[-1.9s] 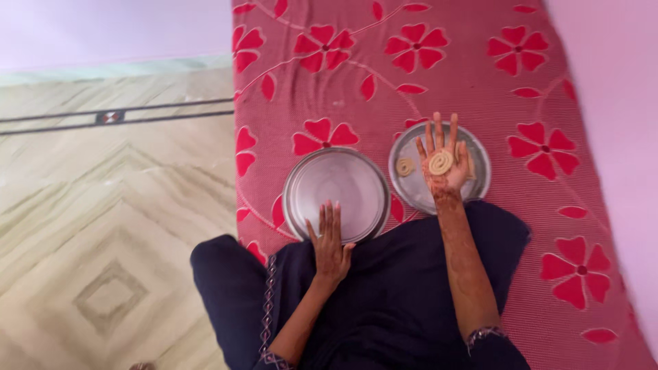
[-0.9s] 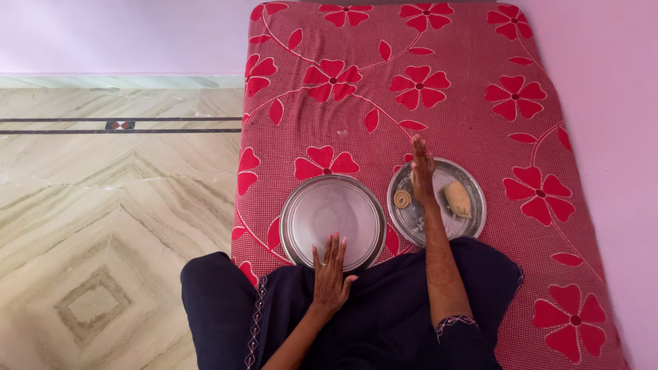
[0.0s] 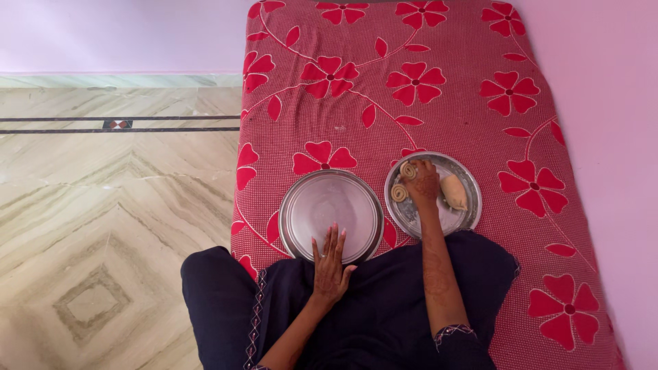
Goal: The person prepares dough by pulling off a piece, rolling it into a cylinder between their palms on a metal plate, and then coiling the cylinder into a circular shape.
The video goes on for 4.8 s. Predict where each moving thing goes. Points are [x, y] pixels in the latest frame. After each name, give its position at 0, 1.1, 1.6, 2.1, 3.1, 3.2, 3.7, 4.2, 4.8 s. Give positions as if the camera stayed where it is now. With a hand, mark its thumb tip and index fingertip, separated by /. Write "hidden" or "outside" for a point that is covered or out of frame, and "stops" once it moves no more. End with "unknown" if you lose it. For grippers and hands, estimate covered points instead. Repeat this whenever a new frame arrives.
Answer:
large lump of dough: [453, 191] [453, 191] [453, 191] [453, 191] [454, 190] [455, 189] [462, 195] [491, 204] [516, 201]
left hand: [357, 265]/[341, 231] [358, 261]/[342, 229] [362, 260]/[349, 228] [412, 201]/[403, 175] [375, 238]/[369, 213] [361, 251]/[358, 226] [351, 250]/[347, 228] [372, 257]/[371, 244] [400, 203]/[387, 190]
right hand: [401, 178]/[411, 164] [407, 170]/[415, 174] [413, 176]/[413, 170] [423, 177]/[413, 161] [441, 203]/[457, 192] [440, 203]/[458, 190] [458, 196]/[470, 190] [481, 202]/[479, 196] [484, 204]/[481, 191]

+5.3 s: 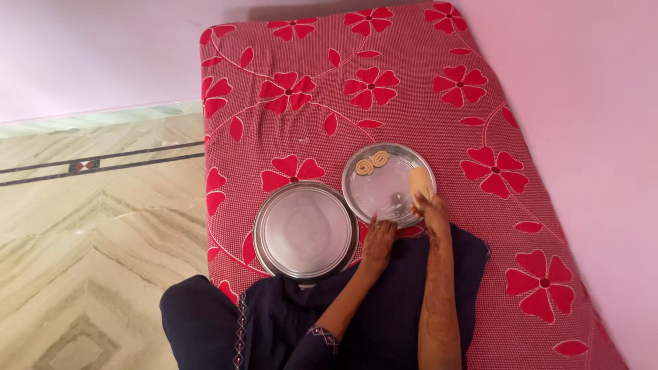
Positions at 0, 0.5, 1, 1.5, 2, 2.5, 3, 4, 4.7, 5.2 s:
large lump of dough: [421, 185] [408, 197] [392, 199] [389, 194] [381, 199] [384, 203] [379, 204] stops
left hand: [390, 235]/[395, 222] [368, 238]/[377, 224] [373, 235]/[373, 222] [347, 232]/[348, 220] [350, 234]/[351, 225] [346, 231]/[348, 223] [369, 249]/[362, 221] [369, 252]/[365, 227] [323, 254]/[317, 234] [318, 252]/[314, 234]
right hand: [417, 190]/[413, 197] [413, 200]/[419, 203] [381, 215]/[411, 198] [395, 197]/[400, 187] [393, 192]/[395, 186] [399, 197]/[394, 197] [394, 203]/[396, 197] [390, 213]/[389, 192] [389, 209]/[390, 197] [389, 202]/[391, 192]

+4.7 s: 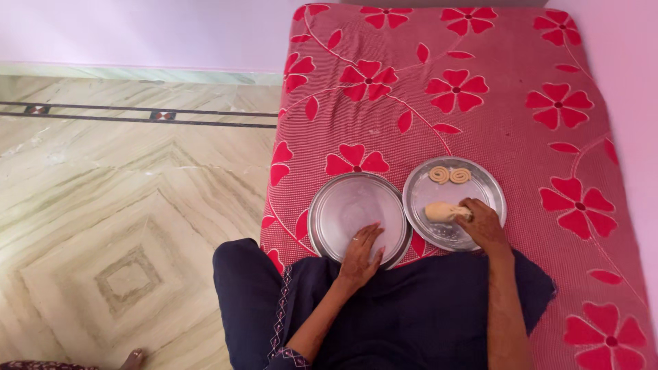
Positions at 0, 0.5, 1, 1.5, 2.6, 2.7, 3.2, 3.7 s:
left hand: [383, 248]/[382, 227] [379, 245]/[379, 226] [452, 232]/[451, 201] [448, 226]/[449, 206] [450, 221]/[452, 202] stops
right hand: [457, 218]/[461, 206] [457, 211]/[462, 202] [456, 212]/[456, 210] [454, 213]/[456, 210] [455, 221]/[457, 205] [453, 220]/[459, 206] [463, 212]/[460, 206] [470, 225]/[468, 204]

